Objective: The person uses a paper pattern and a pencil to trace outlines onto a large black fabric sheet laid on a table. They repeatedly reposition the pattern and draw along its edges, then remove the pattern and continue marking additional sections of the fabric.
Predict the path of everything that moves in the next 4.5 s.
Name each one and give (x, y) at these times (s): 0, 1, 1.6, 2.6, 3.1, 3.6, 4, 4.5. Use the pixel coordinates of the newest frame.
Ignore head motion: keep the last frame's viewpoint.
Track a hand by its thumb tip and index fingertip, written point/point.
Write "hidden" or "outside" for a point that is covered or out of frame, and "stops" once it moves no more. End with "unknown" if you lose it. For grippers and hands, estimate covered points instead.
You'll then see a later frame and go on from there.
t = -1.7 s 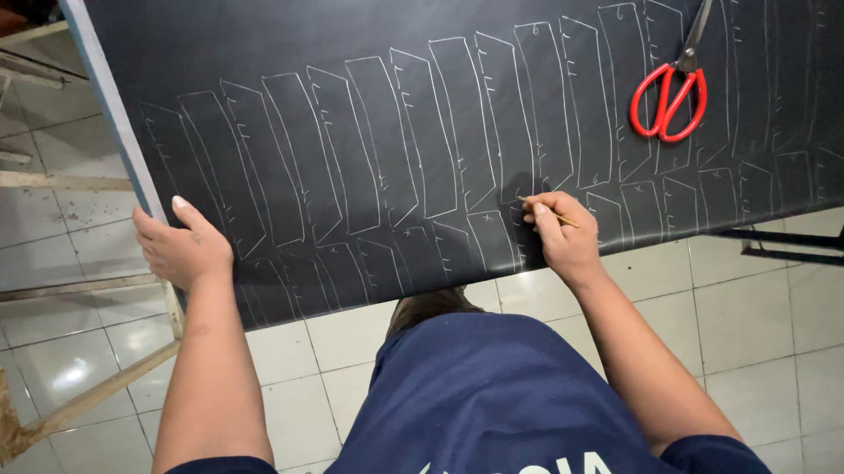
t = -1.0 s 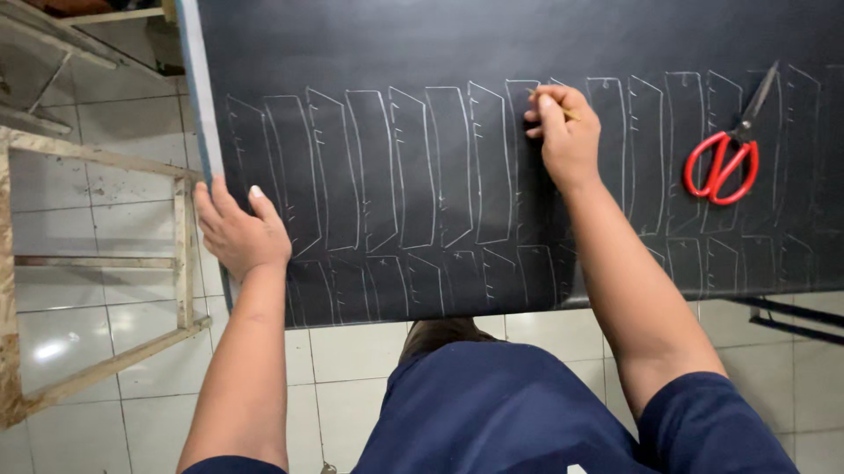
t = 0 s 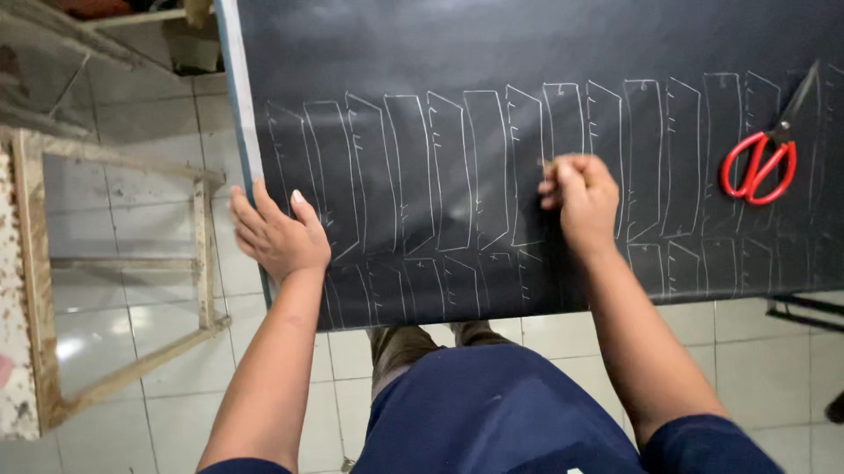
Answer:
thin gold marking pencil: (564, 172) (565, 278) (507, 135) (488, 234) (483, 284) (476, 285) (444, 199) (425, 132)
left hand: (298, 196)/(254, 179) (371, 177)/(360, 129) (354, 89)/(351, 41) stops
right hand: (566, 166)/(558, 168) (560, 264)/(556, 260) (504, 128)/(501, 118) (483, 225)/(479, 215) (482, 272)/(481, 265) (474, 275)/(473, 267) (440, 194)/(443, 180) (418, 124)/(422, 113)

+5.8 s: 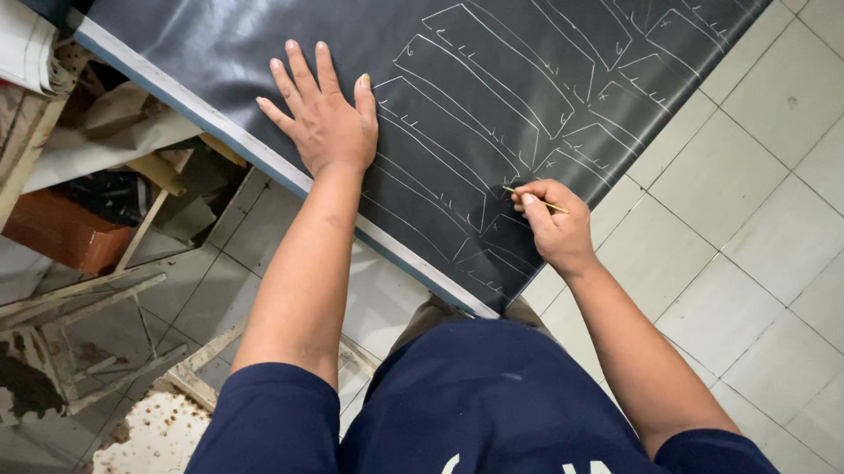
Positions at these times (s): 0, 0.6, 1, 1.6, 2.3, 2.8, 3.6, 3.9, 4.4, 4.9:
thin gold marking pencil: (535, 200) (421, 144) (388, 122) (447, 180) (489, 249) (501, 237) (447, 160) (456, 145) (442, 148) (438, 192)
left hand: (363, 82)/(316, 45) (330, 98)/(320, 55) (329, 104)/(322, 58) (331, 105)/(323, 58) (354, 128)/(338, 95) (373, 145)/(349, 111) (295, 268)/(281, 254) outside outside outside
right hand: (530, 196)/(522, 193) (412, 145)/(401, 137) (378, 124)/(369, 118) (443, 179)/(436, 181) (481, 250)/(472, 244) (494, 234)/(484, 233) (440, 143)/(437, 153) (472, 155)/(465, 164) (449, 155)/(451, 155) (426, 183)/(431, 201)

